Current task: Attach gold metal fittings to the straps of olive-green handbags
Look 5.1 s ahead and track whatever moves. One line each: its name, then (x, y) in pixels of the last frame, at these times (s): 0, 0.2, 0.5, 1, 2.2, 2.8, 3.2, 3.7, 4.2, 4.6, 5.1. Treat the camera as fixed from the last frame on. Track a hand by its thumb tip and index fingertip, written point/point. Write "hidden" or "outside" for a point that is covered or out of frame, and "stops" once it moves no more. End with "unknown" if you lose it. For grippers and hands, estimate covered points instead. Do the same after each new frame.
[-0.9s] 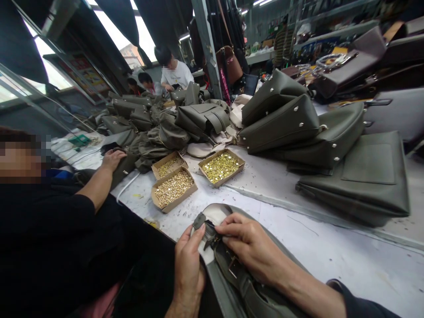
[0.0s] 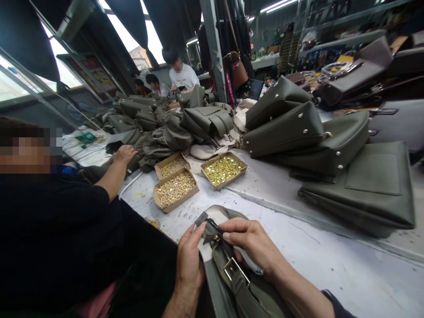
olive-green handbag with buckle strap: (233, 274) (234, 277) (236, 279) (236, 279) (245, 284) (238, 293) (237, 287) (234, 280) (230, 284) stops
left hand: (210, 223)/(207, 221) (208, 225)/(204, 223) (208, 226)/(206, 225) (204, 234)/(207, 232) (197, 233)/(196, 225) (213, 248)/(215, 235) (219, 246)/(217, 232) (222, 260)/(220, 245) (222, 271)/(221, 258) stops
right hand: (223, 237)/(218, 232) (224, 239)/(217, 232) (223, 242)/(217, 236) (241, 226)/(234, 209) (216, 231)/(204, 219) (229, 242)/(209, 235) (234, 237)/(218, 229) (235, 261)/(219, 246) (237, 267)/(222, 263) stops

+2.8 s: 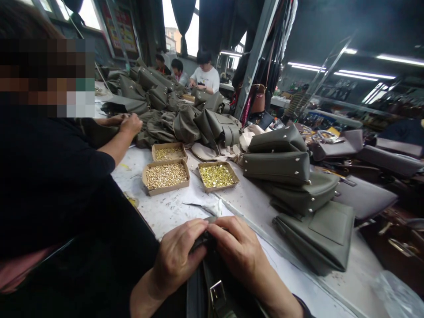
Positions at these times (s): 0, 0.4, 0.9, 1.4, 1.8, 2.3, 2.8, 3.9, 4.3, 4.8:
olive-green handbag with buckle strap: (215, 283) (216, 277) (213, 272) (209, 274) (207, 276) (209, 276) (210, 277) (208, 258) (215, 253) (199, 256)
left hand: (201, 239)/(206, 229) (207, 239)/(209, 227) (204, 253)/(206, 239) (203, 262)/(207, 250) (204, 264)/(208, 252) (204, 263)/(207, 251) (205, 262)/(207, 252) (210, 261)/(214, 246) (200, 259)/(204, 247) (197, 273)/(199, 254)
right hand: (217, 238)/(204, 226) (221, 236)/(212, 224) (215, 257)/(210, 238) (217, 263)/(207, 254) (219, 265)/(207, 257) (216, 265)/(206, 255) (216, 262)/(207, 255) (214, 258)/(213, 247) (209, 193)/(206, 189) (173, 184)/(173, 184)

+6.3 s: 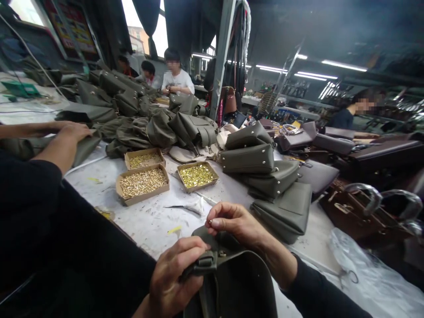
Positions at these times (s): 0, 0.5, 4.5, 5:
olive-green handbag with buckle strap: (232, 284) (244, 297) hidden hidden
small gold rivet: (210, 222) (220, 244) hidden hidden
left hand: (201, 267)/(206, 255) (208, 286)/(212, 277) unknown
right hand: (212, 224)/(211, 221) (221, 243)/(220, 244) unknown

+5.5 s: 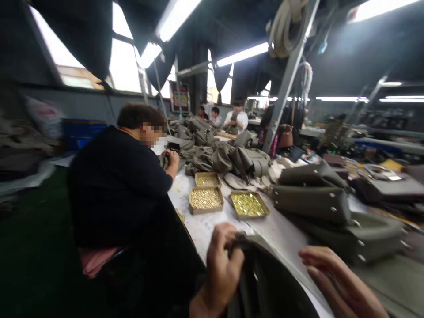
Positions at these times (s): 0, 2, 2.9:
olive-green handbag with buckle strap: (265, 284) (299, 302) (289, 299)
left hand: (239, 244)/(238, 233) (248, 251)/(244, 239) (290, 254)/(296, 265)

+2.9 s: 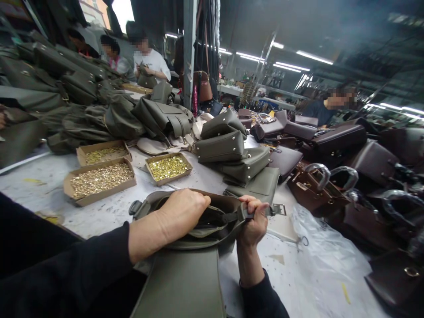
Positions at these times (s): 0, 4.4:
olive-green handbag with buckle strap: (192, 243) (136, 100)
left hand: (196, 204)/(203, 210) (131, 70)/(125, 73)
right hand: (269, 205)/(250, 214) (212, 211)/(209, 213)

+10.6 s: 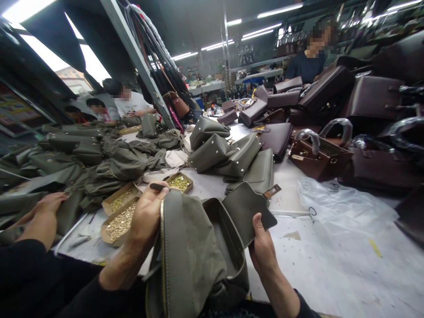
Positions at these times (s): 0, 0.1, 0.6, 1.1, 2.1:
olive-green handbag shell with flap: (229, 243) (230, 245) (231, 248) (226, 248) (217, 243)
olive fabric lining with gold zipper: (185, 256) (189, 260) (191, 277) (199, 279) (215, 271)
left hand: (174, 187)/(169, 187) (186, 195)/(180, 195) (201, 229)/(203, 231) (199, 233)/(208, 233) (215, 224)/(219, 228)
right hand: (257, 215)/(251, 205) (256, 216)/(251, 206) (250, 220)/(249, 214) (251, 220)/(250, 217) (194, 215)/(177, 215)

